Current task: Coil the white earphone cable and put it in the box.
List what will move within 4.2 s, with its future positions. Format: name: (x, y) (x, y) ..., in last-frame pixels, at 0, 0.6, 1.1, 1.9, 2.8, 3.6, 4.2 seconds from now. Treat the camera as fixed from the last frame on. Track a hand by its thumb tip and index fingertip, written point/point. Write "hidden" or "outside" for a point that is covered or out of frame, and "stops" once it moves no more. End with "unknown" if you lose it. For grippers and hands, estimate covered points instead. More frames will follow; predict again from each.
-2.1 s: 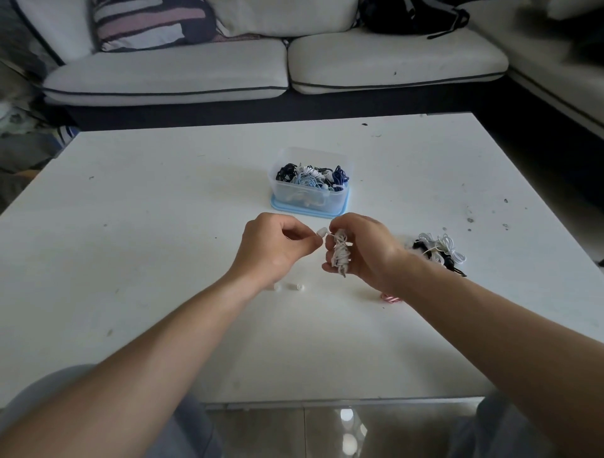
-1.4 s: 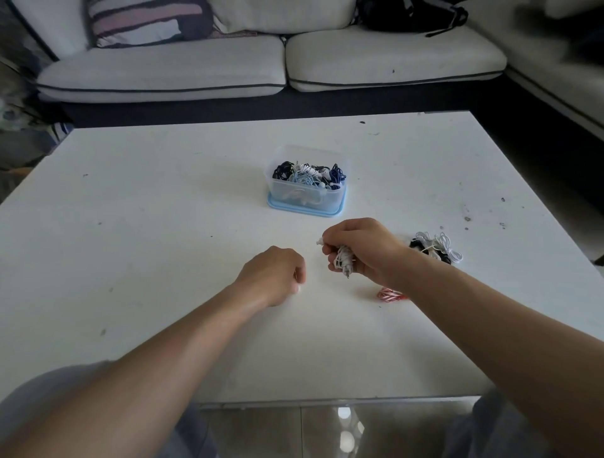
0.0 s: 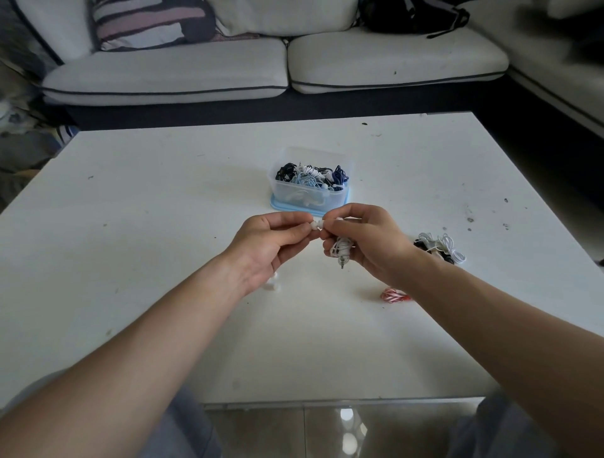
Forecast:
white coiled earphones: (342, 249) (346, 252) (345, 254) (345, 253) (339, 224) (323, 177) (310, 174)
left hand: (309, 231)/(312, 220) (313, 234)/(315, 223) (314, 236)/(315, 225) (314, 234)/(315, 224) (327, 232)/(321, 226) (307, 172)/(315, 179) (383, 267)/(380, 256)
right hand: (323, 226)/(325, 226) (325, 230)/(323, 230) (323, 232)/(323, 232) (325, 230)/(323, 231) (338, 202)/(337, 201) (333, 167)/(334, 179) (401, 254)/(391, 252)

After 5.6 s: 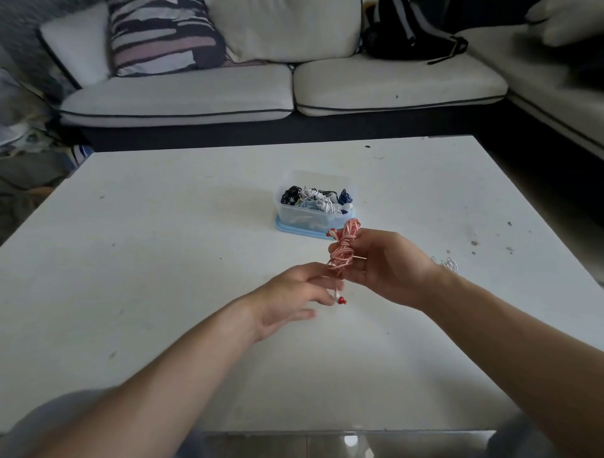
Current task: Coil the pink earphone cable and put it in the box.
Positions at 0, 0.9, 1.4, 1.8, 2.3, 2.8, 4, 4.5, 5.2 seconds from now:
pink coiled earphones: (344, 246) (354, 269) (353, 281) (353, 280) (352, 267) stops
small white ear tip: hidden hidden hidden (282, 295) (306, 252) (308, 254) (309, 259) stops
left hand: (332, 301)/(346, 279) (315, 261)/(311, 251) (280, 303)/(285, 302) (291, 294)/(294, 298) (303, 262)/(303, 247) (302, 261)/(305, 245) (305, 265)/(306, 254) stops
right hand: (349, 246)/(332, 240) (316, 258)/(320, 255) (329, 262)/(326, 270) (325, 270)/(322, 270) (320, 257)/(316, 250) (318, 255)/(315, 251) (319, 261)/(317, 260) stops

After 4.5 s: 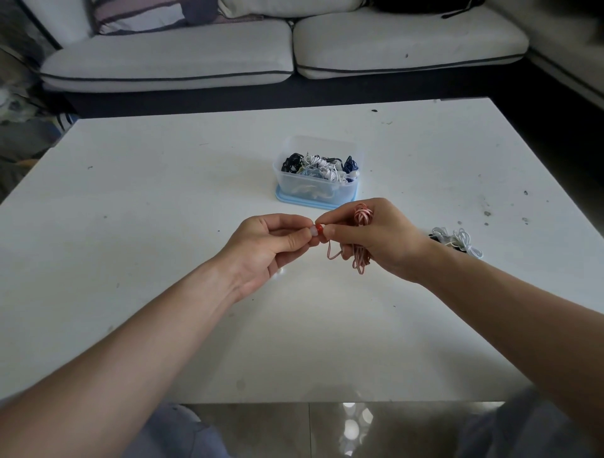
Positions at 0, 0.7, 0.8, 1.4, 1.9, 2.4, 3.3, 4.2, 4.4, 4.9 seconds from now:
pink coiled earphones: (361, 238) (362, 240) (361, 239) (363, 239) (362, 241) (367, 231) (359, 253) (354, 250) stops
left hand: (309, 237)/(310, 225) (311, 238)/(311, 226) (312, 238)/(312, 226) (318, 238)/(315, 229) (317, 235)/(317, 227) (307, 237)/(321, 229) (283, 268)/(286, 265) (306, 240)/(308, 229) stops
right hand: (326, 232)/(320, 231) (325, 235)/(319, 234) (324, 234)/(320, 234) (326, 238)/(323, 233) (325, 236)/(324, 230) (344, 224)/(336, 212) (335, 246)/(332, 239) (327, 241)/(323, 237) stops

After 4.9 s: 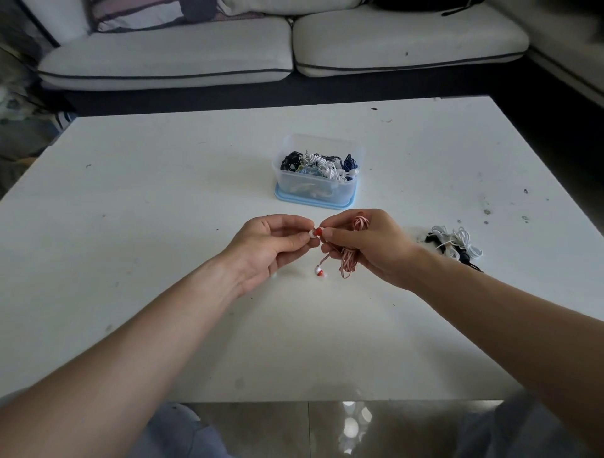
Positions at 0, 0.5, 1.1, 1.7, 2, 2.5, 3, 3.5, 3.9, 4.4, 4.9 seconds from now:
pink coiled earphones: (353, 246) (354, 247) (352, 246) (355, 243) (353, 248) (356, 251) (361, 246) (357, 243) (357, 242) (358, 239) (368, 232)
small white ear tip: (312, 233) (313, 234) (314, 232) (316, 231) (316, 232) (319, 233) (323, 235) (323, 229) (324, 225) (324, 220) hidden
left hand: (307, 240)/(312, 227) (309, 240)/(310, 227) (313, 236)/(310, 226) (311, 236)/(312, 225) (314, 236)/(313, 228) (319, 235)/(316, 229) (320, 239)/(318, 231) (323, 231)/(319, 225) (320, 228)/(319, 223) (317, 218)/(321, 225) (331, 229)/(349, 234)
right hand: (324, 236)/(321, 235) (324, 237)/(321, 237) (322, 235)/(320, 235) (323, 234)/(322, 233) (323, 236)/(324, 234) (323, 238)/(328, 236) (329, 238)/(326, 237) (328, 233)/(330, 228) (328, 231)/(329, 228) (330, 223)/(328, 222) (344, 207)/(340, 209)

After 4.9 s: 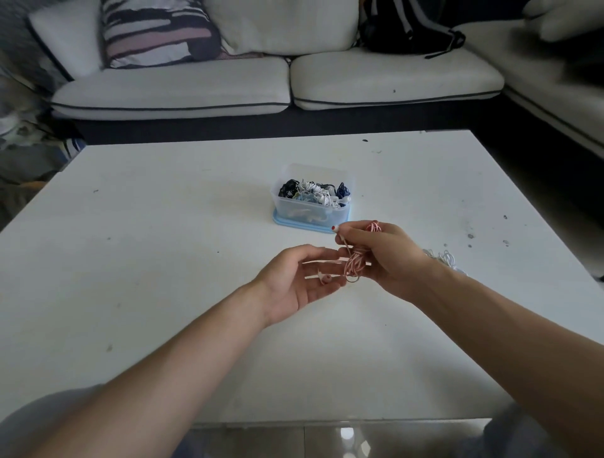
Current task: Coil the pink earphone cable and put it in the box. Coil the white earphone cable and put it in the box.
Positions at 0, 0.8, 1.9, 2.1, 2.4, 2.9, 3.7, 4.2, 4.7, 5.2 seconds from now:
pink coiled earphones: (360, 254) (314, 183) (291, 186) stops
white coiled earphones: (444, 260) (444, 260) (444, 260) (444, 260) (445, 260) (450, 226) (352, 273) (346, 267) (353, 267) (349, 272)
left hand: (325, 251)/(342, 256) (303, 173)/(298, 164) (341, 208)/(349, 207) (396, 251)/(401, 241) (428, 271)/(421, 249) (398, 244)/(408, 223) (317, 264)/(323, 252) (297, 268)/(304, 252) (275, 297)/(273, 285) (292, 264)/(290, 260)
right hand: (337, 231)/(333, 233) (301, 165)/(306, 167) (377, 193)/(371, 196) (442, 224)/(433, 222) (435, 263)/(442, 250) (425, 219)/(422, 222) (321, 252)/(330, 258) (326, 245)/(320, 249) (332, 248)/(329, 250) (322, 248)/(320, 253)

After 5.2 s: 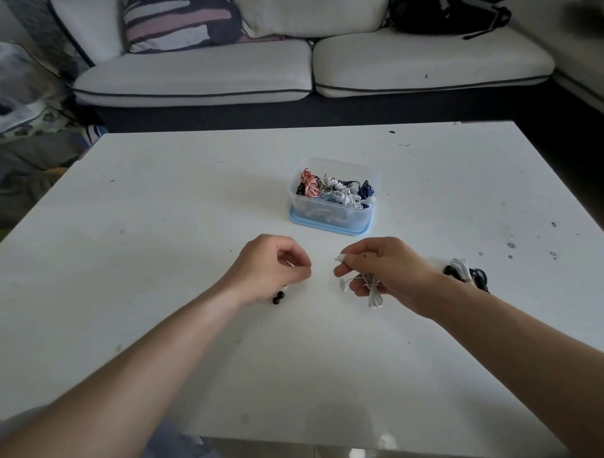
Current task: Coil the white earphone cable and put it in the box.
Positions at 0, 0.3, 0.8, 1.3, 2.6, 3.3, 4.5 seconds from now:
small white ear tip: hidden (322, 258) (328, 254) (330, 256) (332, 258) (335, 247) hidden
left hand: (308, 273)/(307, 269) (321, 265)/(321, 252) (322, 261)/(326, 247) (326, 262)/(328, 249) (327, 261)/(330, 250) (328, 245)/(332, 247) (330, 257)/(328, 255)

